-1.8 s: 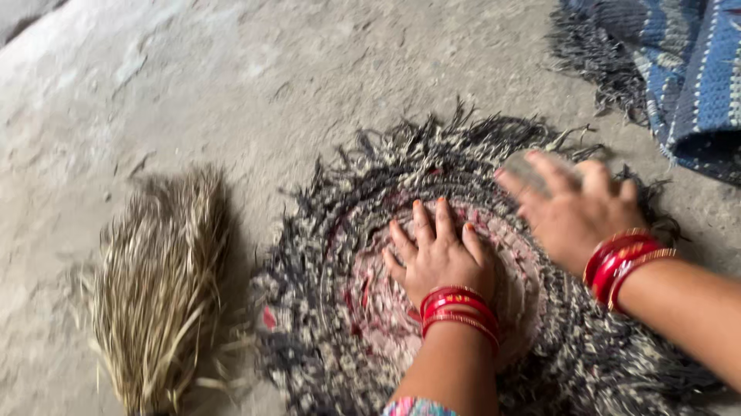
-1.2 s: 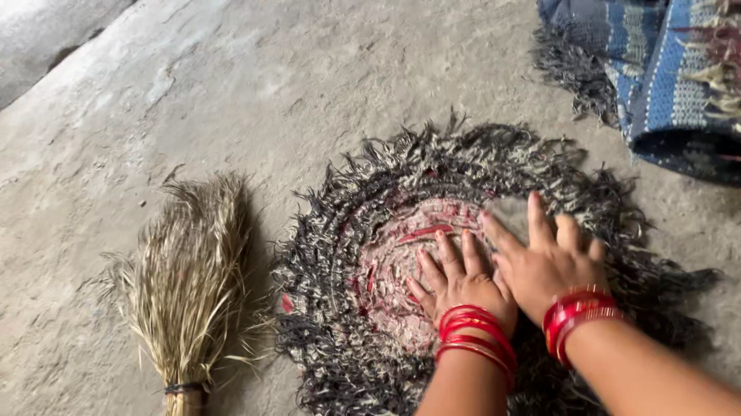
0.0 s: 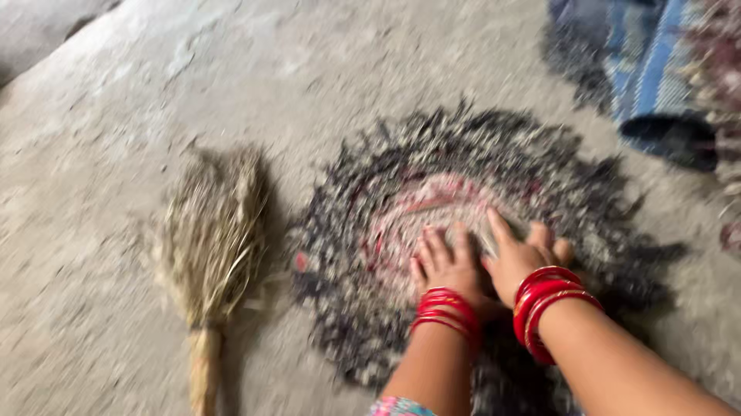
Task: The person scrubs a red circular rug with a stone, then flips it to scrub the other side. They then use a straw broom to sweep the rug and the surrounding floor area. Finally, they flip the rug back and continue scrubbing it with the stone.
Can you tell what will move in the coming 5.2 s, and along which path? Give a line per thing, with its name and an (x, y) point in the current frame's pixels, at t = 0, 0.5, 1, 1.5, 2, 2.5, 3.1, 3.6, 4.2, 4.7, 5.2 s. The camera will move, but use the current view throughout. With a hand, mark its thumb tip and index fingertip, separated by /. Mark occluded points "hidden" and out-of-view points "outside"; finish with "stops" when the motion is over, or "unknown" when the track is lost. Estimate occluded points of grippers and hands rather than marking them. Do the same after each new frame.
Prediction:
flat grey stone: (505, 231) (588, 186) (553, 223) (520, 257) (491, 288) (533, 231) (467, 280) hidden hidden (339, 295) (344, 293)
left hand: (519, 294)/(462, 212) (525, 342)/(468, 232) (523, 350)/(459, 230) (481, 353)/(452, 260) (478, 342)/(451, 263) (481, 364)/(445, 269) (514, 343)/(445, 264) (471, 388)/(484, 368) (446, 339)/(453, 327) (363, 327)/(359, 287) (361, 303)/(363, 284)
right hand: (488, 258)/(489, 203) (490, 214)/(544, 192) (565, 236)/(640, 190) (502, 249)/(571, 264) (481, 258)/(538, 272) (505, 267)/(532, 211) (517, 286)/(498, 267) (531, 292)/(511, 249) (487, 363)/(481, 258) (489, 347)/(489, 247) (473, 349)/(491, 255)

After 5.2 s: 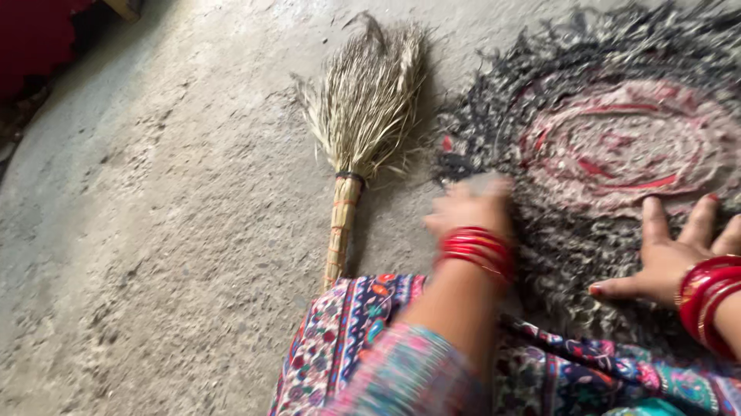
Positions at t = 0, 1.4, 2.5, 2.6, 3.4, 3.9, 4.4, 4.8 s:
flat grey stone: (480, 187) (586, 73) (567, 7) (597, 11) (672, 28) (544, 15) (487, 6) (553, 56)
left hand: (498, 199)/(502, 183) (587, 121)/(594, 82) (579, 30)/(592, 13) (599, 35)/(609, 19) (667, 45)/(650, 21) (550, 19)/(558, 3) (503, 12)/(496, 9) (550, 89)/(578, 55)
right hand: (597, 286)/(657, 195) (651, 150)/(705, 106) (647, 144)/(691, 105) (661, 137)/(692, 123) (634, 107)/(669, 62) (638, 113)/(672, 58) (639, 111)/(667, 63) (583, 117)/(589, 97)

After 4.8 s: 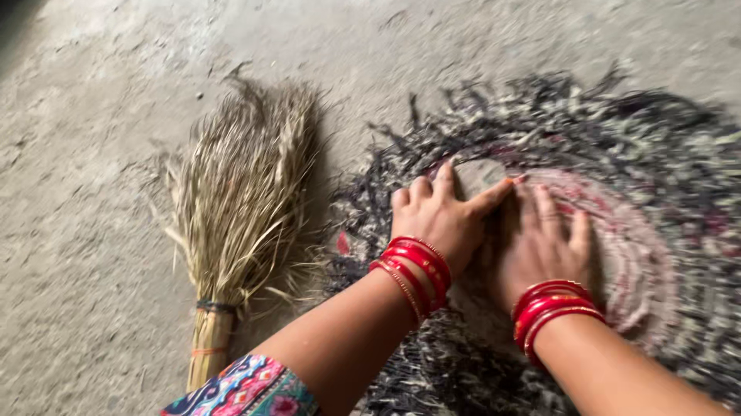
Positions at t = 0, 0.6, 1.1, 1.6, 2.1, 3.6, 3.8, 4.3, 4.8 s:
flat grey stone: (480, 181) (450, 212) (425, 184) (335, 169) (310, 257) (382, 321) (287, 329) (422, 405) (506, 376)
left hand: (481, 222)/(509, 183) (463, 254)/(480, 212) (428, 225)/(414, 192) (348, 209)/(343, 165) (346, 298)/(329, 231) (417, 385)/(403, 306) (340, 365)/(293, 296) outside/(392, 358) (435, 380)/(400, 333)
right hand: (519, 243)/(522, 215) (486, 255)/(490, 213) (494, 252)/(479, 200) (473, 254)/(481, 205) (471, 262)/(467, 214) (465, 407)/(459, 284) (469, 403)/(465, 282) (493, 388)/(476, 355) outside/(496, 345)

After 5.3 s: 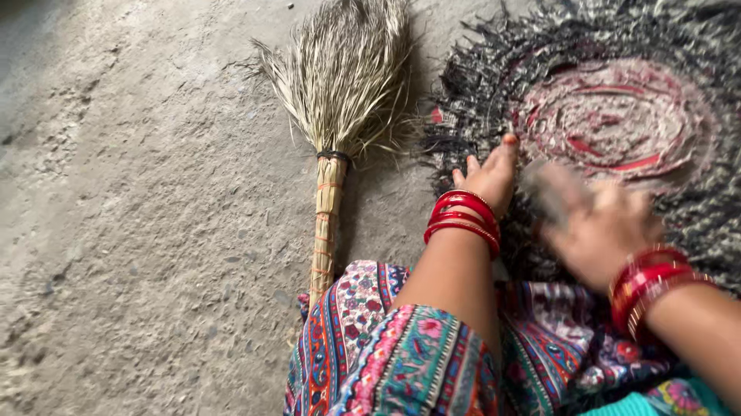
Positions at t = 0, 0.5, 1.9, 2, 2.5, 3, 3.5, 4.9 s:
flat grey stone: (556, 191) (662, 200) outside outside (690, 51) outside outside hidden
round black rug with red centre: (614, 124) (614, 124) (614, 124) (614, 124) (614, 124) (614, 124) (602, 130) outside
left hand: (513, 137)/(501, 142) (578, 174)/(521, 151) (590, 175)/(575, 115) (588, 173)/(572, 118) (581, 148)/(558, 116) (591, 143)/(584, 115) (630, 188)/(628, 139) outside
right hand: (539, 226)/(548, 185) (616, 230)/(674, 176) outside outside (663, 100)/(657, 52) outside (740, 172)/outside outside

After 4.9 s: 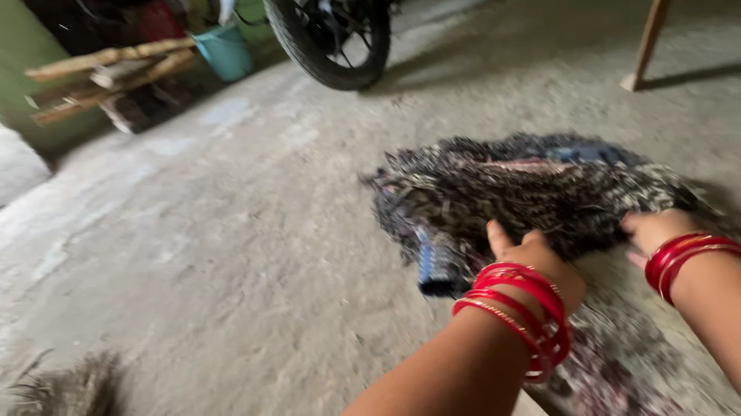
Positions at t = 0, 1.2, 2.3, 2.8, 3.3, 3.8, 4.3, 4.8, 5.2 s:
round black rug with red centre: (533, 191) (435, 213) stops
oval beige rug with maroon fringe: (614, 370) outside outside outside outside (233, 344) (130, 287) (277, 415) outside
left hand: (570, 273)/(536, 251) outside/(505, 305) outside outside outside (20, 347)/(57, 349) (11, 317)/(57, 304) outside outside
right hand: (612, 202)/(632, 199) (591, 246)/(565, 214) outside outside outside (287, 296)/(256, 265) (186, 280)/(153, 269) outside outside

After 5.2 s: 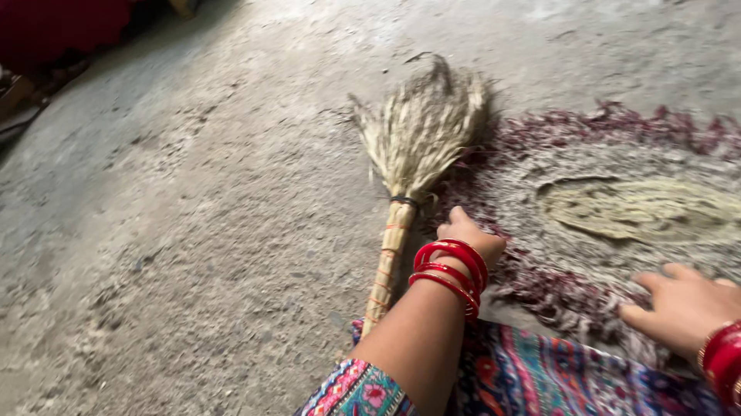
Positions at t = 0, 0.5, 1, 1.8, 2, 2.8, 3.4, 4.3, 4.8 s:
oval beige rug with maroon fringe: (631, 210) (524, 189) (524, 189) (524, 189) (575, 194) (653, 235) stops
straw broom: (411, 179) (393, 173) (402, 170) (449, 134) (526, 174) (646, 267) (683, 295) (552, 229) (479, 194)
left hand: (496, 243)/(456, 217) (439, 228)/(409, 190) (403, 206)/(385, 185) (449, 169)/(455, 130) (534, 208)/(546, 166) (544, 313)/(587, 261) (572, 309)/(636, 298) (499, 288)/(514, 256) (439, 257)/(443, 225)
right hand: (631, 311)/(638, 281) (486, 270)/(473, 203) (496, 256)/(470, 211) (540, 263)/(530, 236) (578, 276)/(578, 253) (693, 350)/(733, 352) (728, 367)/(720, 311) (695, 346)/(690, 285) (688, 320)/(727, 265)

